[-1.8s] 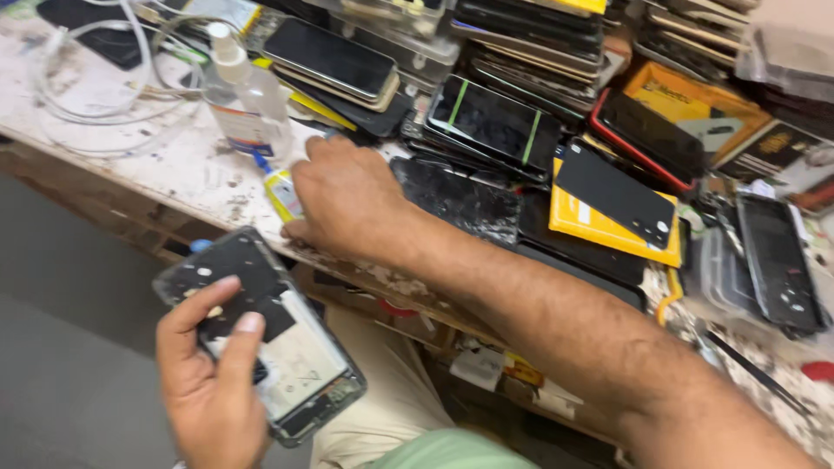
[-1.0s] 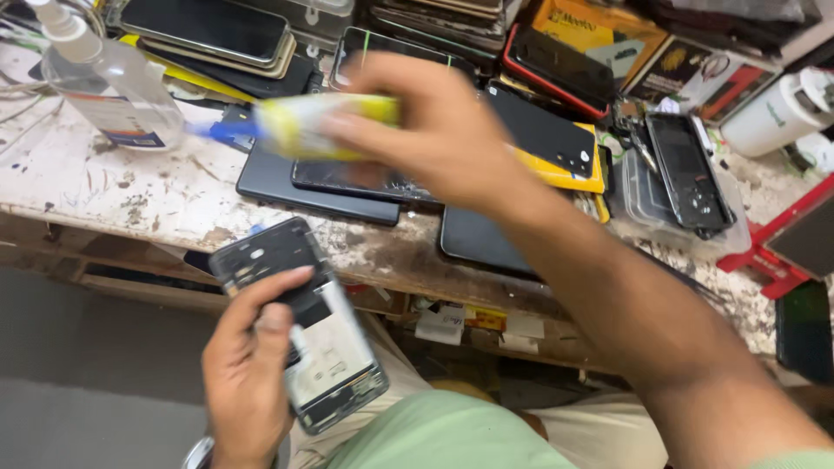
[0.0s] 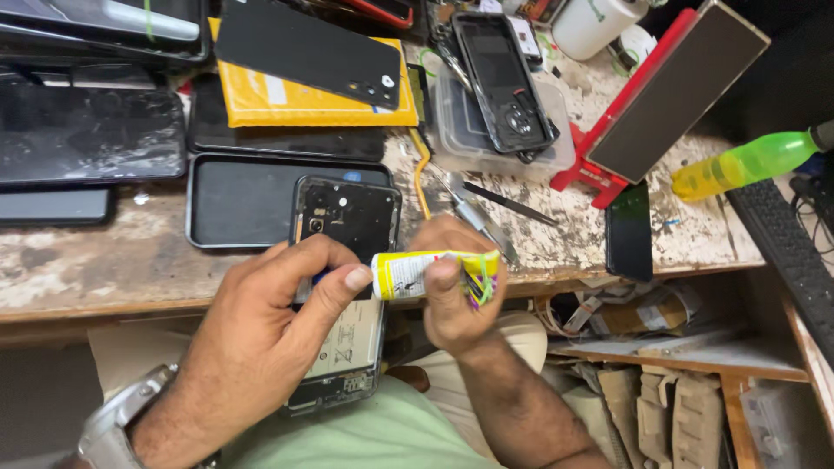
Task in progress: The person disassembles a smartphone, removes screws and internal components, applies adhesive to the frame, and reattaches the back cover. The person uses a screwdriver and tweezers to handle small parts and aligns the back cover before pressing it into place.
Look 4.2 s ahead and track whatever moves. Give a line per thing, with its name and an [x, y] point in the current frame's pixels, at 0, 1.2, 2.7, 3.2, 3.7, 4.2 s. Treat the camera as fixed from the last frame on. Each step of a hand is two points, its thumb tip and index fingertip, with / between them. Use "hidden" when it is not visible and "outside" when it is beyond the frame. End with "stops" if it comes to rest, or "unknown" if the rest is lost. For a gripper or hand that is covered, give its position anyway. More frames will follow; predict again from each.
opened smartphone with exposed battery: [339, 297] [354, 259] [357, 312] [351, 311] [348, 307] [340, 303]
yellow glue tube: [430, 276] [563, 234] [437, 215] [447, 212] [461, 209] [468, 208]
blue glue cap: [321, 275] [410, 212] stops
left hand: [359, 280]/[353, 283] [363, 245]/[292, 96] [351, 298]/[342, 224] [341, 300]/[337, 227] [341, 298]/[334, 228] [336, 292]/[328, 226]
right hand: [441, 272]/[424, 273] [601, 216]/[537, 230] [446, 191]/[439, 218] [455, 187]/[455, 224] [471, 184]/[467, 217] [476, 180]/[469, 209]

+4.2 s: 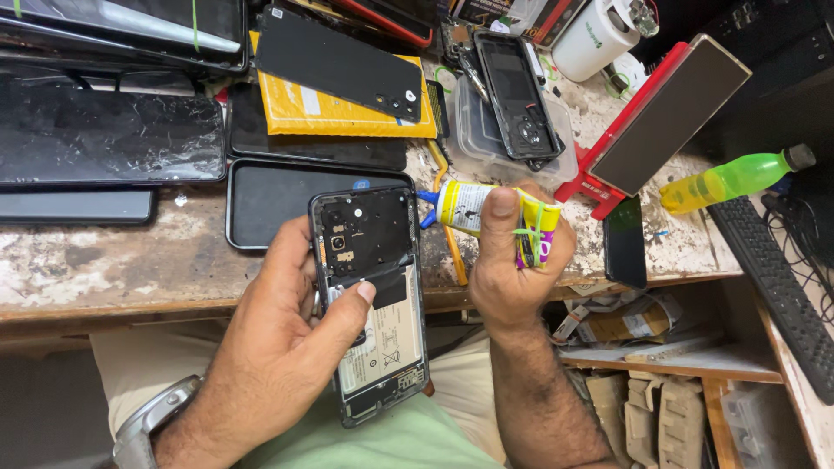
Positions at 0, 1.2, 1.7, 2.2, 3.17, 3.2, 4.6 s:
opened smartphone with exposed battery: [370, 304] [344, 260] [322, 235] [299, 211] [295, 202] [296, 203] [324, 210]
yellow glue tube: [495, 215] [476, 247] [472, 262] [474, 280] [457, 308] [456, 308] [416, 324]
left hand: [367, 293]/[358, 230] [339, 249]/[322, 185] [316, 223]/[292, 157] [293, 196]/[263, 136] [286, 183]/[245, 114] [287, 183]/[245, 114] [318, 203]/[284, 152]
right hand: [501, 190]/[490, 217] [479, 227]/[480, 254] [473, 243]/[473, 263] [473, 259]/[474, 274] [453, 288]/[465, 300] [452, 290]/[464, 302] [407, 305]/[421, 310]

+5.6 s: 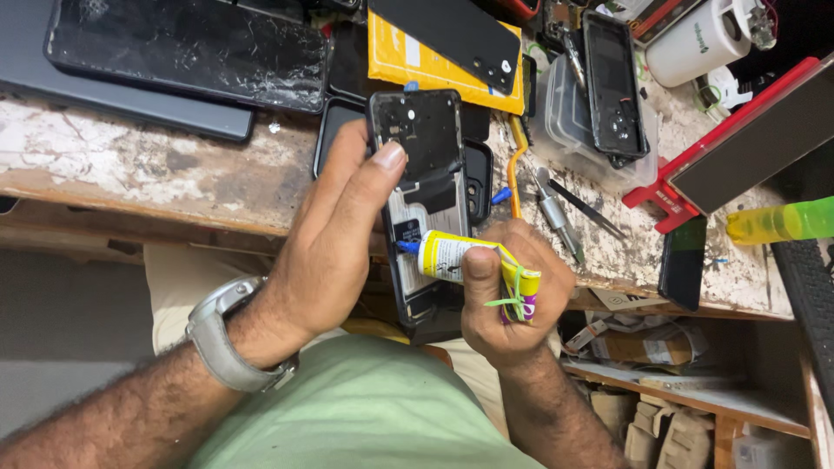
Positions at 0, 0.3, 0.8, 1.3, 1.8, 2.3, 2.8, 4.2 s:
opened smartphone with exposed battery: [424, 211] [428, 218] [435, 236] [442, 248] [446, 260] [439, 258] [354, 226] [394, 275]
yellow glue tube: [476, 263] [477, 253] [479, 237] [487, 225] [496, 201] [512, 188] [551, 252] [405, 284]
blue glue cap: [500, 195] [500, 195] [500, 195] [500, 195] [500, 195] [500, 195] [500, 195] [546, 162]
left hand: [382, 153]/[417, 140] [386, 168]/[420, 147] [388, 179]/[431, 158] [396, 193]/[436, 170] [405, 210]/[433, 183] [433, 235]/[436, 186] [373, 252]/[381, 201] [401, 278]/[408, 272]
right hand: [474, 242]/[476, 256] [477, 230]/[475, 246] [479, 215]/[477, 232] [488, 202]/[488, 223] [501, 175]/[498, 197] [522, 169]/[517, 196] [541, 240]/[588, 233] [537, 172]/[528, 151]

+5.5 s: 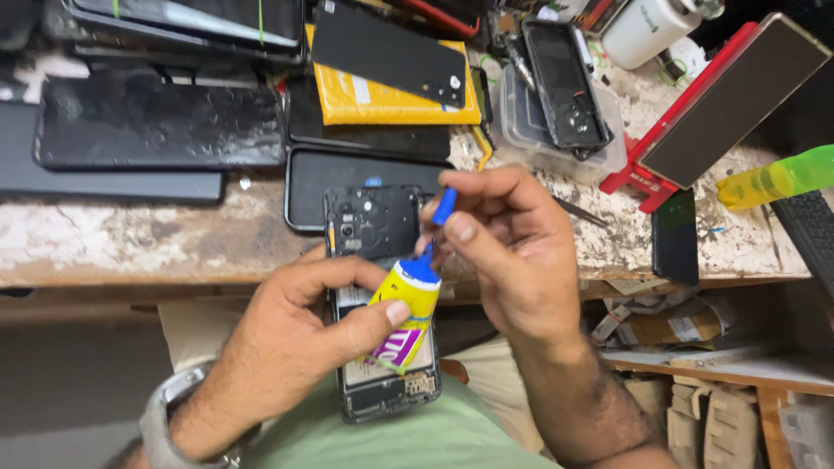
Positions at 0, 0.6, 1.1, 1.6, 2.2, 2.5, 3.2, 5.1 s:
opened smartphone with exposed battery: [380, 304] [368, 296] [232, 345] [164, 358] [189, 319] [186, 312] [319, 287] hidden
yellow glue tube: [403, 314] [382, 310] outside outside outside stops
blue glue cap: [444, 206] [408, 225] outside hidden hidden hidden hidden hidden
black phone back cover: [390, 51] [390, 51] [390, 51] [390, 51] [386, 24] [391, 36] [394, 263] hidden
left hand: [397, 317]/[398, 302] [380, 305]/[385, 293] [229, 350]/[245, 328] [162, 362]/[165, 338] [169, 325]/[179, 300] [163, 311]/[179, 286] [339, 280]/[356, 270] unknown
right hand: [457, 223]/[456, 186] [407, 293]/[419, 201] outside outside [443, 72]/[429, 33] [461, 49]/[467, 11] [475, 209]/[498, 205] unknown

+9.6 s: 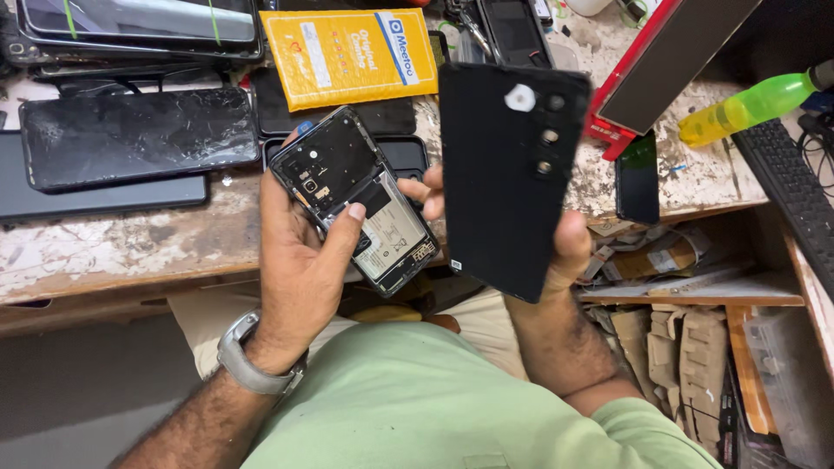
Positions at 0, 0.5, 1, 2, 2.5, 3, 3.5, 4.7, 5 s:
opened smartphone with exposed battery: [354, 202] [348, 208] [346, 207] [330, 203] [325, 185] [327, 176] [335, 179] [347, 192] [316, 176]
black phone back cover: [511, 179] [368, 181] [363, 185] [478, 177] [460, 235] [461, 245] [458, 250] [460, 179] [384, 199]
left hand: [355, 209]/[308, 137] [305, 201]/[308, 141] [316, 202]/[316, 146] [317, 206]/[224, 125] [359, 211]/[350, 167] [366, 209]/[362, 195] [370, 209]/[369, 192] [300, 199]/[232, 108] [285, 218]/[234, 128]
right hand: [581, 225]/[464, 155] [358, 247]/[361, 176] [351, 249]/[354, 177] [550, 174]/[453, 150] [525, 222]/[430, 199] [506, 230]/[430, 221] [494, 234]/[433, 232] [457, 260]/[474, 168] [376, 258]/[381, 187]

